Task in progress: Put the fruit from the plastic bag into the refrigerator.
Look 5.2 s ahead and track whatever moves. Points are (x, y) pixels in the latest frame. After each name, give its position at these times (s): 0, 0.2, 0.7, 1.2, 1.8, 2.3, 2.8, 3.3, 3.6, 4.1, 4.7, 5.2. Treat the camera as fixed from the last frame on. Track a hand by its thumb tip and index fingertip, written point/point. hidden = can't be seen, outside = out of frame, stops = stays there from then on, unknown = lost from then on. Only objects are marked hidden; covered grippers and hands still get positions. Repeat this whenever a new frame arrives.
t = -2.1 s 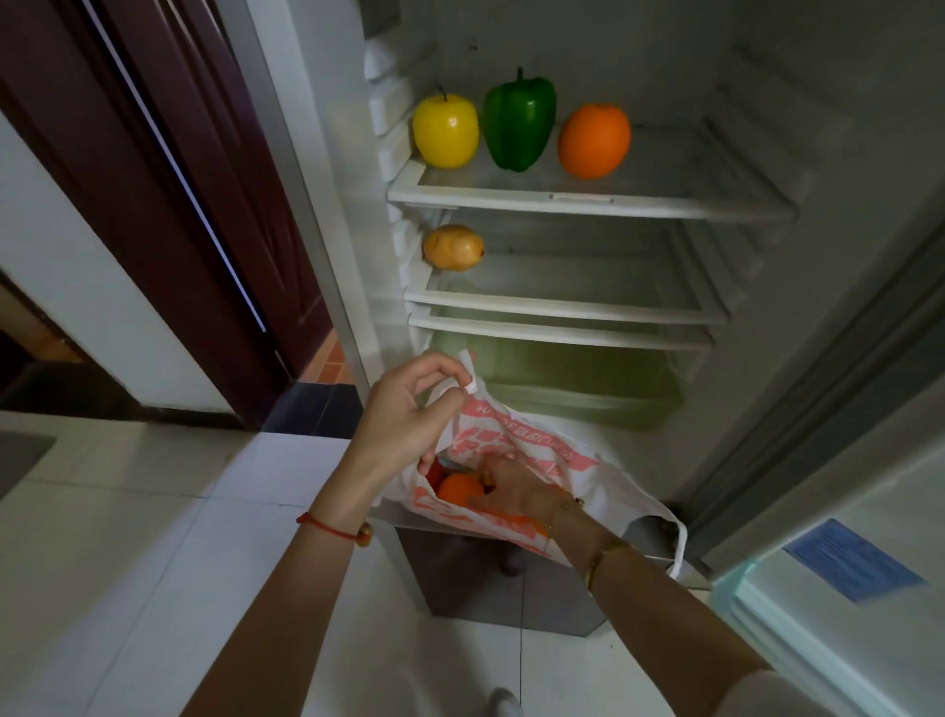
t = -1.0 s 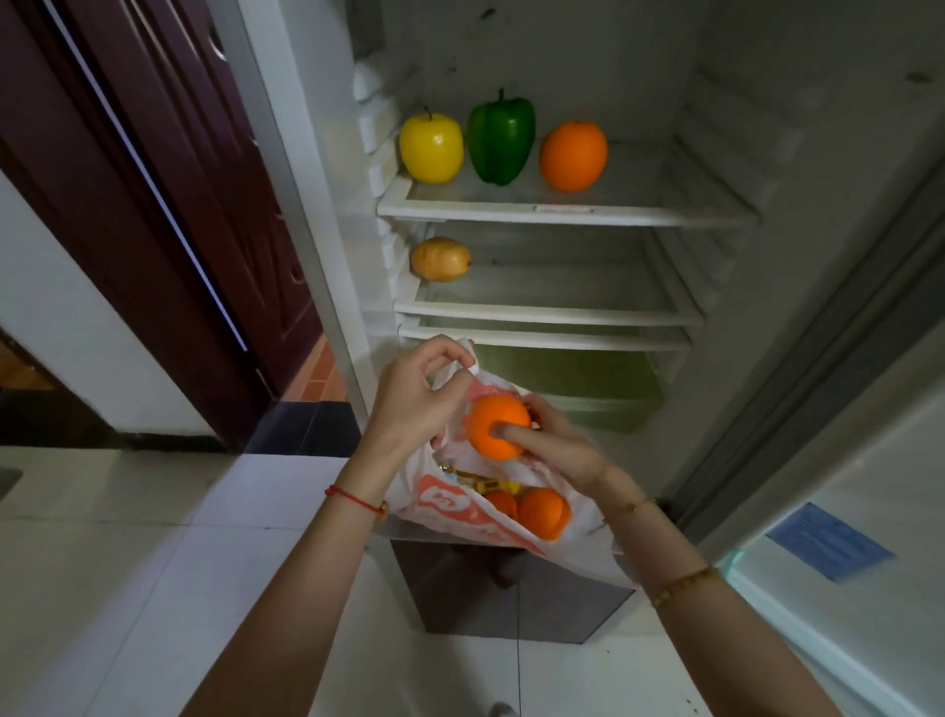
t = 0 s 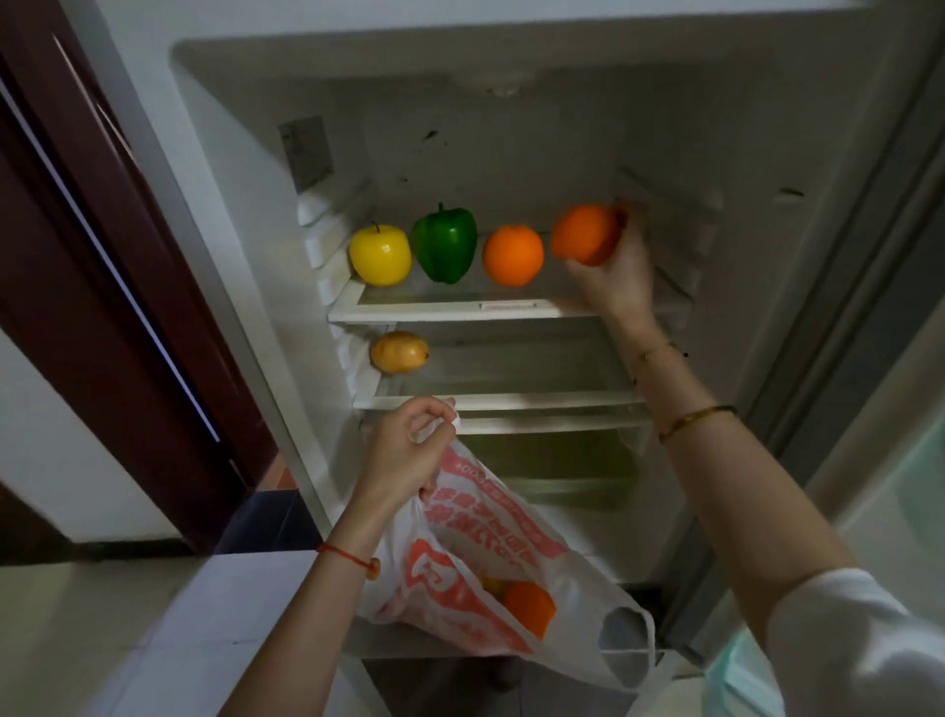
white plastic bag with red print: (495, 569) (493, 561) (490, 572) (451, 600) (466, 586) (461, 586) (484, 597) (494, 580) (497, 563) (486, 551) (488, 557) (489, 599)
orange: (586, 235) (578, 245) (575, 254) stops
orange: (527, 608) (527, 608) (527, 608) (527, 608) (515, 618) (497, 581) (504, 443) (596, 194) (583, 184) (555, 200) (551, 221) (583, 219)
left hand: (445, 420)/(452, 426) (446, 417)/(453, 422) (441, 431)/(446, 435) (408, 486)/(420, 493) (411, 520)/(416, 525) (401, 492)/(409, 496) (421, 463)/(431, 469) (442, 432)/(448, 443) (439, 423)/(444, 434) (441, 417)/(445, 425) (433, 426)/(439, 431) (421, 458)/(436, 447)
right hand: (561, 253)/(612, 209) (558, 267)/(603, 226) (560, 271)/(604, 242) (477, 552)/(471, 545) (504, 638)/(501, 569) (489, 611)/(494, 543) (498, 451)/(523, 412) (578, 197)/(630, 176) (567, 182)/(611, 160) (539, 189)/(575, 185) (549, 188)/(571, 187) (501, 362)/(505, 350)

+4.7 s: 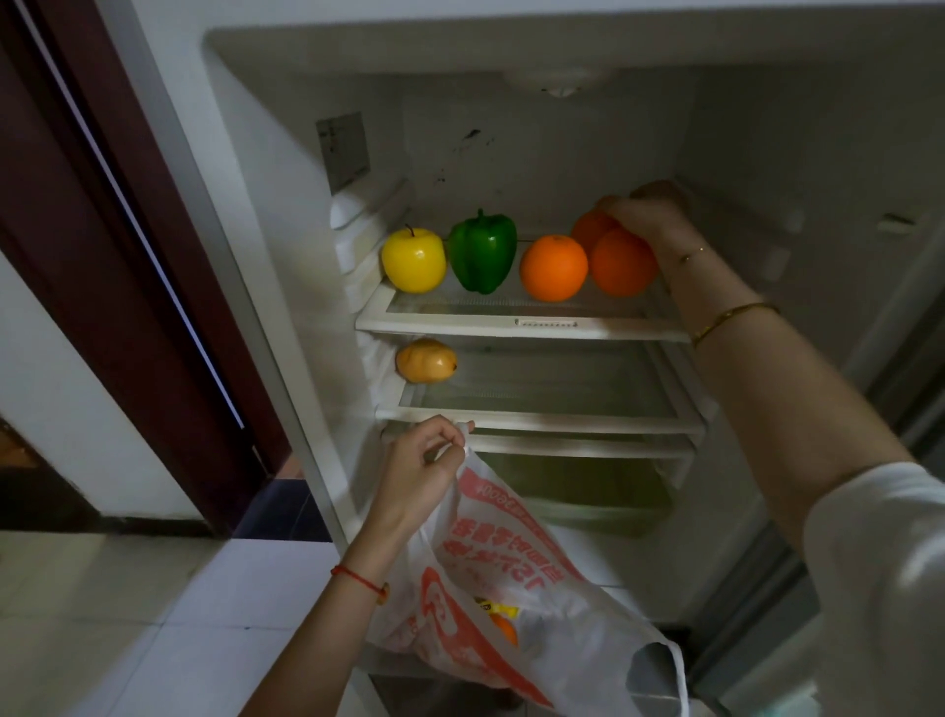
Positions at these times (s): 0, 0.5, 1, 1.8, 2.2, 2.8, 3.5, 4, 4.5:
white plastic bag with red print: (509, 599) (509, 648) (501, 666) (493, 663) (488, 656) (519, 655) (521, 627) (520, 637) (487, 689)
orange: (596, 232) (633, 226) stops
orange: (502, 630) (502, 630) (502, 630) (479, 642) (485, 621) (587, 427) (666, 270) (662, 282) (666, 281)
left hand: (458, 448)/(464, 455) (444, 484)/(461, 474) (424, 532)/(441, 514) (424, 533)/(437, 511) (424, 525)/(439, 503) (447, 493)/(465, 479) (462, 451)/(477, 443) (440, 470)/(454, 465) (396, 539)/(421, 521)
right hand: (598, 198)/(621, 196) (537, 389)/(542, 375) (475, 622)/(475, 604) (449, 648)/(495, 595) (459, 650)/(474, 584) (579, 457)/(617, 419) (640, 286)/(689, 263) (639, 305)/(682, 280) (472, 568)/(471, 579)

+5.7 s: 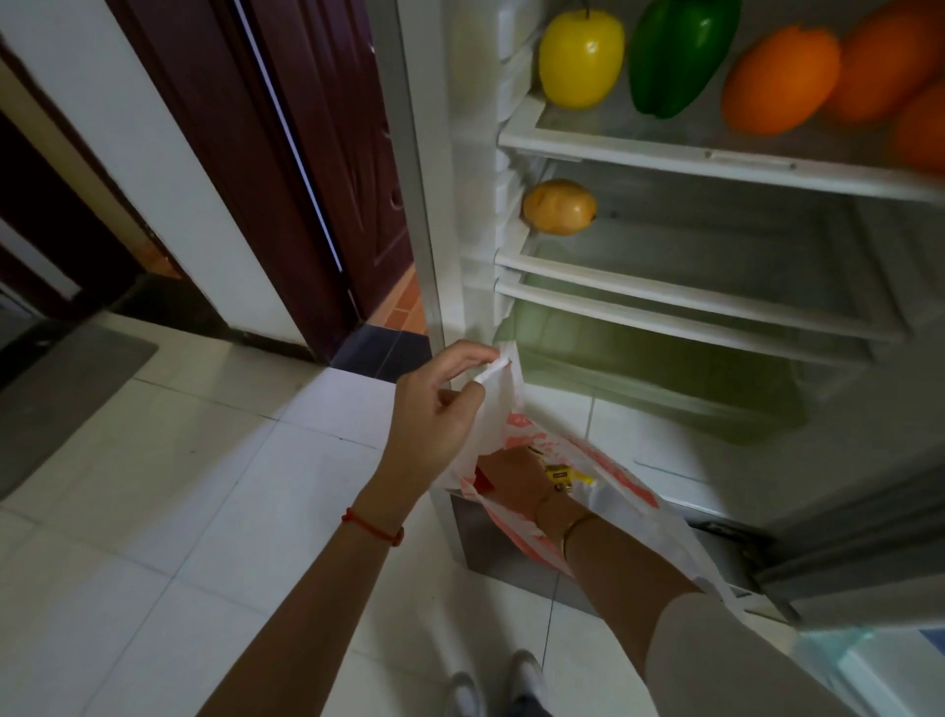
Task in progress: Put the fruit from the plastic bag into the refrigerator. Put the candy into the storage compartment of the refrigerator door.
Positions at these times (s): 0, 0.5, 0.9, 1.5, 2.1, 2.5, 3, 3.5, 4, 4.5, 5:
white plastic bag with red print: (561, 488) (561, 496) (588, 518) (621, 501) (635, 504) (641, 518) outside outside outside outside hidden
red bell pepper: (484, 479) (530, 459) (622, 370) (653, 232) (642, 233) stops
left hand: (472, 385)/(500, 358) (499, 362)/(527, 340) (533, 359)/(564, 334) (546, 342)/(581, 317) (554, 348)/(604, 325) (573, 374)/(627, 347) (636, 572)/(728, 576) outside outside outside unknown
right hand: (472, 475)/(488, 476) (505, 482)/(526, 422) (601, 417)/(656, 348) (627, 260)/(681, 223) (672, 250)/(715, 224) (701, 415)/(654, 422) (568, 597)/(576, 552) outside outside outside outside

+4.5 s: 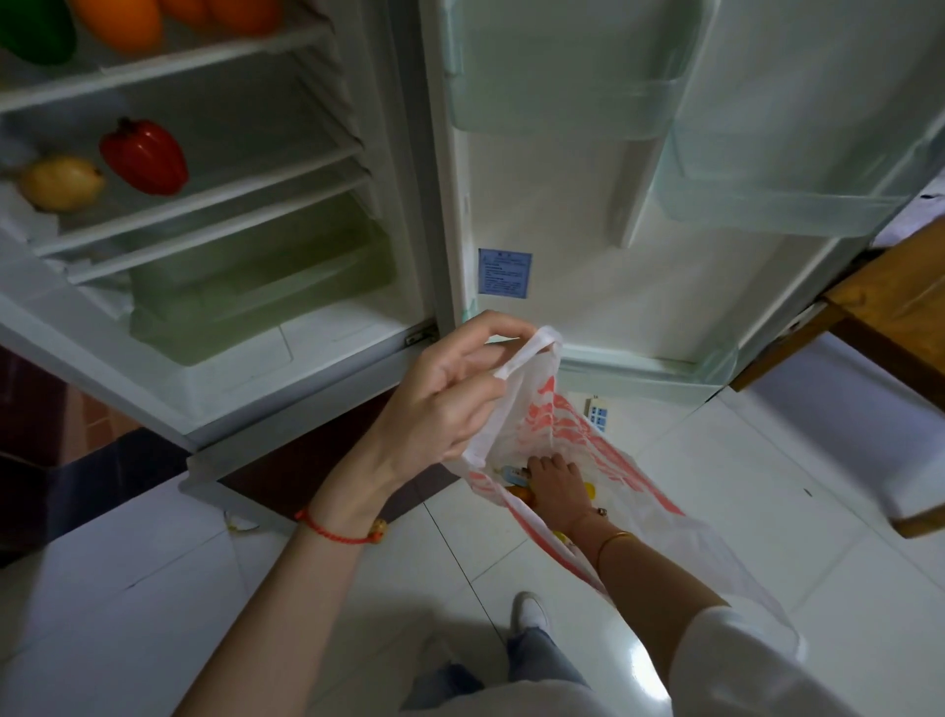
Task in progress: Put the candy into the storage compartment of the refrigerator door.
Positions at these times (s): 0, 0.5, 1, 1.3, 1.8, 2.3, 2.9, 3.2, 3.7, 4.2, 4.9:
white plastic bag with red print: (569, 473) (603, 422) (601, 442) (579, 424) (561, 394) (550, 392) (569, 445) (566, 449) (555, 428) (555, 405) (538, 420)
handful of blue, yellow and gold wrapped candies: (534, 485) (543, 458) (533, 426) (582, 335) (542, 327) (532, 350) (550, 351) (561, 351) stops
handful of gold and yellow wrapped candies: hidden hidden (537, 455) (537, 455) (537, 455) (537, 455) (537, 455) (537, 455) (502, 461) (511, 457) (501, 475)
left hand: (501, 380)/(541, 349) (529, 331)/(568, 294) (541, 307)/(569, 280) (498, 305)/(523, 273) (477, 296)/(494, 268) (471, 310)/(489, 279) (485, 330)/(510, 299) (487, 335)/(515, 301) (489, 335)/(528, 296) (466, 355)/(504, 318) (455, 361)/(495, 319)
right hand: (512, 491)/(531, 464) (529, 466)/(535, 432) (530, 429)/(523, 418) (565, 340)/(555, 332) (551, 333)/(544, 325) (539, 352)/(538, 337) (551, 360)/(536, 370) (497, 455)/(493, 462) (487, 499)/(478, 456) (529, 525)/(505, 486) (521, 492)/(497, 462)

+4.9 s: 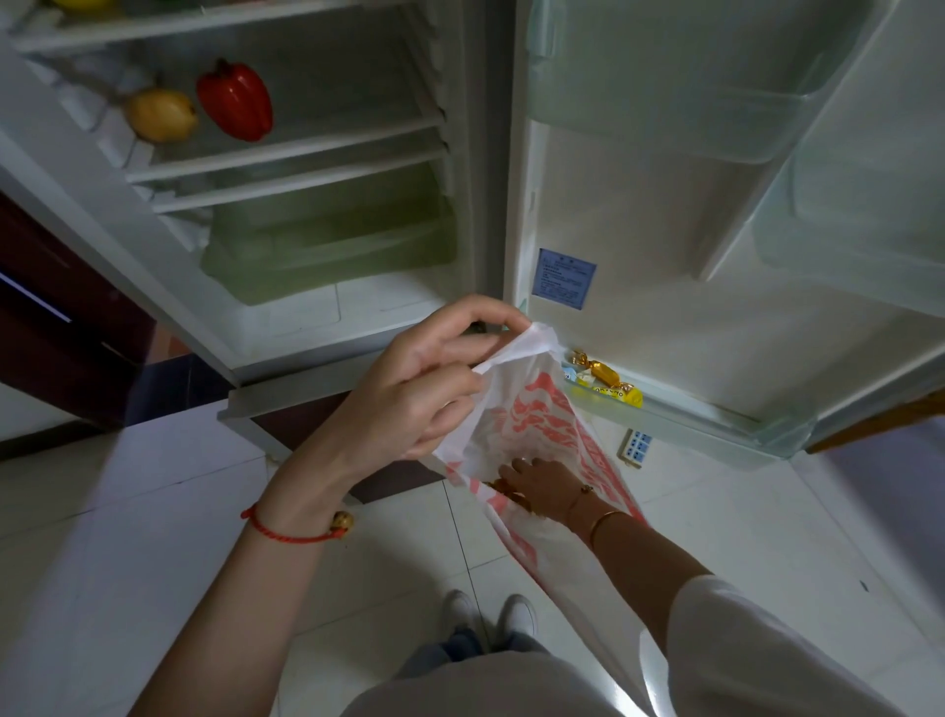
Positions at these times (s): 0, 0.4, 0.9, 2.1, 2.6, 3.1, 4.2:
white plastic bag with red print: (539, 466) (537, 485) (513, 465) (556, 452) (533, 469) (522, 465) (525, 477)
handful of gold and yellow wrapped candies: (511, 489) (477, 472) (551, 400) hidden (574, 362) stops
gold wrapped candy: hidden hidden (509, 468) (509, 468) (509, 468) (467, 471) (524, 413)
left hand: (466, 379)/(519, 343) (468, 376)/(512, 345) (465, 327)/(496, 296) (491, 329)/(529, 295) (470, 356)/(517, 317) (460, 386)/(524, 340) (489, 335)/(510, 308)
right hand: (529, 510)/(512, 473) (476, 481)/(474, 473) (552, 419)/(541, 402) (578, 364)/(583, 387) (474, 455)/(487, 459) (465, 480)/(478, 474) (516, 415)/(534, 413)

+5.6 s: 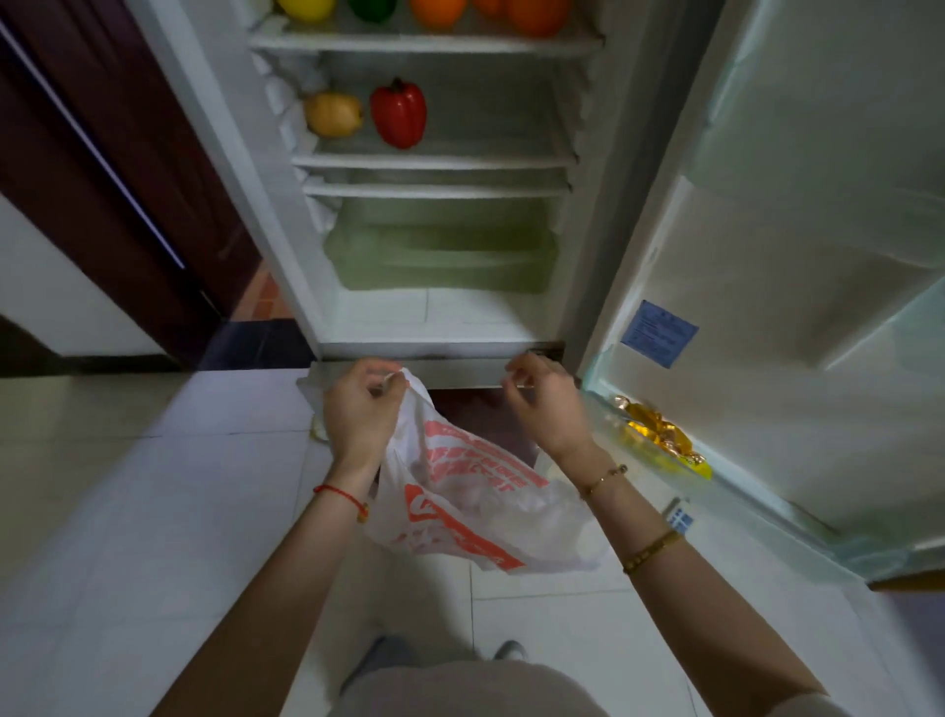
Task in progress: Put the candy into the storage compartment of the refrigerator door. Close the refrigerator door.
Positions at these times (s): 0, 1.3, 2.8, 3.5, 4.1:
white plastic bag with red print: (472, 500) (302, 473) (302, 473) hidden hidden
left hand: (398, 377)/(399, 371) (243, 378)/(250, 367) (661, 505)/(658, 450) outside outside
right hand: (507, 378)/(510, 373) (335, 358)/(347, 347) (804, 562)/(848, 526) outside outside

